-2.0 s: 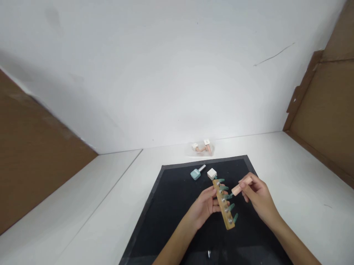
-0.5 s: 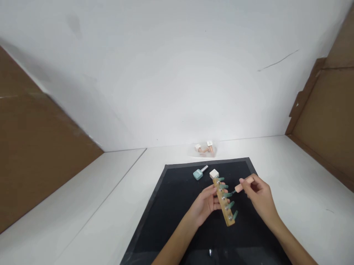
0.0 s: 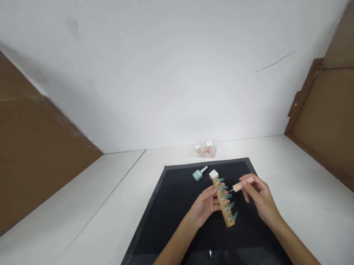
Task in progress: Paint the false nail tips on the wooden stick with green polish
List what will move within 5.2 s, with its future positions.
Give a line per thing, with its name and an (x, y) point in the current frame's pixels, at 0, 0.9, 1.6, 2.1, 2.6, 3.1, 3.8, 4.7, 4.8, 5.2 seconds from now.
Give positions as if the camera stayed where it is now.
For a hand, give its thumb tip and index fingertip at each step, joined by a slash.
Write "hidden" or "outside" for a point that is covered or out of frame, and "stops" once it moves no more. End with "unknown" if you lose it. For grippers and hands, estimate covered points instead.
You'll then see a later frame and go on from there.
nail polish brush with pink handle: (242, 185) (239, 187) (242, 184) (238, 189) (238, 188) (240, 187) (238, 189) (244, 187) (242, 190) (241, 192)
right hand: (242, 180)/(240, 182) (237, 181)/(236, 186) (240, 178)/(240, 184) (238, 182)/(235, 186) (236, 183)/(235, 189) (239, 180)/(240, 191) (237, 182)/(236, 188) (242, 181)/(242, 186) (241, 184)/(238, 188) (238, 186)/(237, 192)

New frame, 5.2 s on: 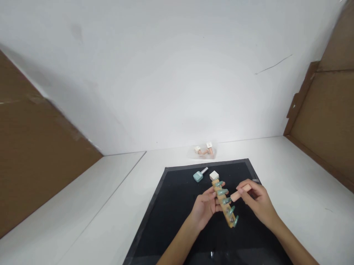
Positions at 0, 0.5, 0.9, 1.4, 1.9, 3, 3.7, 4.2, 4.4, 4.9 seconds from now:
nail polish brush with pink handle: (240, 193) (243, 190) (243, 190) (241, 192) (243, 190) (242, 190) (239, 192) (245, 186) (242, 188) (240, 190)
right hand: (238, 187)/(237, 193) (240, 184)/(240, 193) (242, 184)/(241, 187) (240, 185)/(240, 192) (242, 186)/(239, 188) (242, 186)/(240, 191) (238, 186)/(236, 190) (244, 180)/(242, 185) (242, 183)/(240, 186) (238, 183)/(238, 190)

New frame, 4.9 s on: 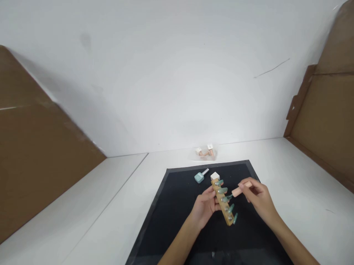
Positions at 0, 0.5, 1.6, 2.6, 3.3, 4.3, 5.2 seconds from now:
wooden stick with green false nail tips: (223, 202) (220, 202) (221, 202) (224, 205) (225, 206) stops
right hand: (239, 183)/(239, 190) (244, 181)/(243, 185) (238, 186)/(239, 196) (239, 186)/(237, 188) (242, 185)/(238, 187) (241, 190)/(237, 190) (244, 181)/(243, 187)

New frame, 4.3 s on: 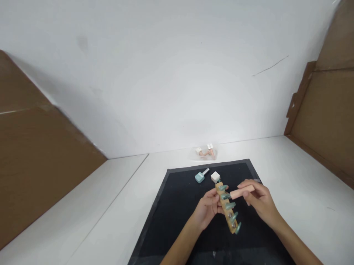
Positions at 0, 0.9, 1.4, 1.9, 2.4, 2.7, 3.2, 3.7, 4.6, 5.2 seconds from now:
wooden stick with green false nail tips: (227, 208) (226, 209) (231, 215) stops
nail polish brush with pink handle: (241, 192) (246, 187) (243, 192) (245, 192) (247, 191) (249, 189) (247, 192) (250, 190) (248, 190) (246, 193)
left hand: (221, 197)/(227, 188) (220, 198)/(227, 190) (229, 206)/(235, 200) (229, 208)/(235, 201) (227, 207)/(234, 199) stops
right hand: (242, 190)/(238, 190) (245, 181)/(244, 187) (244, 187)/(241, 189) (244, 186)/(242, 191) (245, 183)/(246, 191) (248, 183)/(246, 189) (245, 185)/(244, 191) (248, 182)/(247, 189) (247, 182)/(246, 190) (246, 191)/(241, 190)

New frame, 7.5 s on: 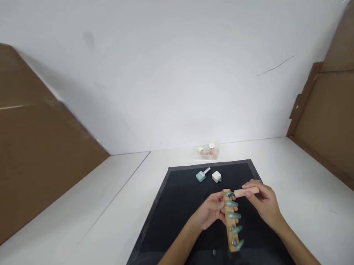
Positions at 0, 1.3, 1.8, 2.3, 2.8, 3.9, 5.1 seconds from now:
wooden stick with green false nail tips: (231, 219) (230, 220) (228, 220) (225, 213) (227, 212) (224, 211) (223, 207)
nail polish brush with pink handle: (246, 192) (247, 191) (250, 189) (248, 198) (246, 206) (251, 201) (244, 210)
left hand: (226, 204)/(233, 199) (225, 206)/(231, 199) (223, 205)/(230, 198) (220, 197)/(229, 193) (221, 196)/(229, 191) (219, 196)/(228, 192) (219, 193)/(226, 188)
right hand: (244, 190)/(242, 191) (247, 187)/(243, 189) (249, 183)/(247, 187) (253, 195)/(246, 197) (244, 207)/(246, 210) (248, 198)/(251, 204) (242, 210)/(243, 214)

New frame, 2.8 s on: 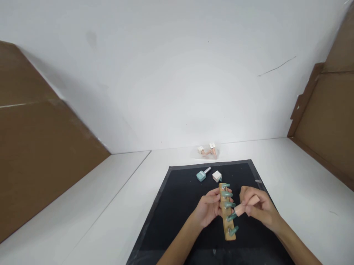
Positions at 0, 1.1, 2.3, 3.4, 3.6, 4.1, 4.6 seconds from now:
nail polish brush with pink handle: (246, 206) (252, 201) (244, 210) (245, 195) (245, 194) (250, 193) (248, 194)
right hand: (244, 207)/(246, 210) (248, 198)/(251, 204) (242, 210)/(243, 214) (243, 194)/(241, 195) (242, 192)/(243, 196) (245, 187)/(247, 193) (246, 189)/(244, 192)

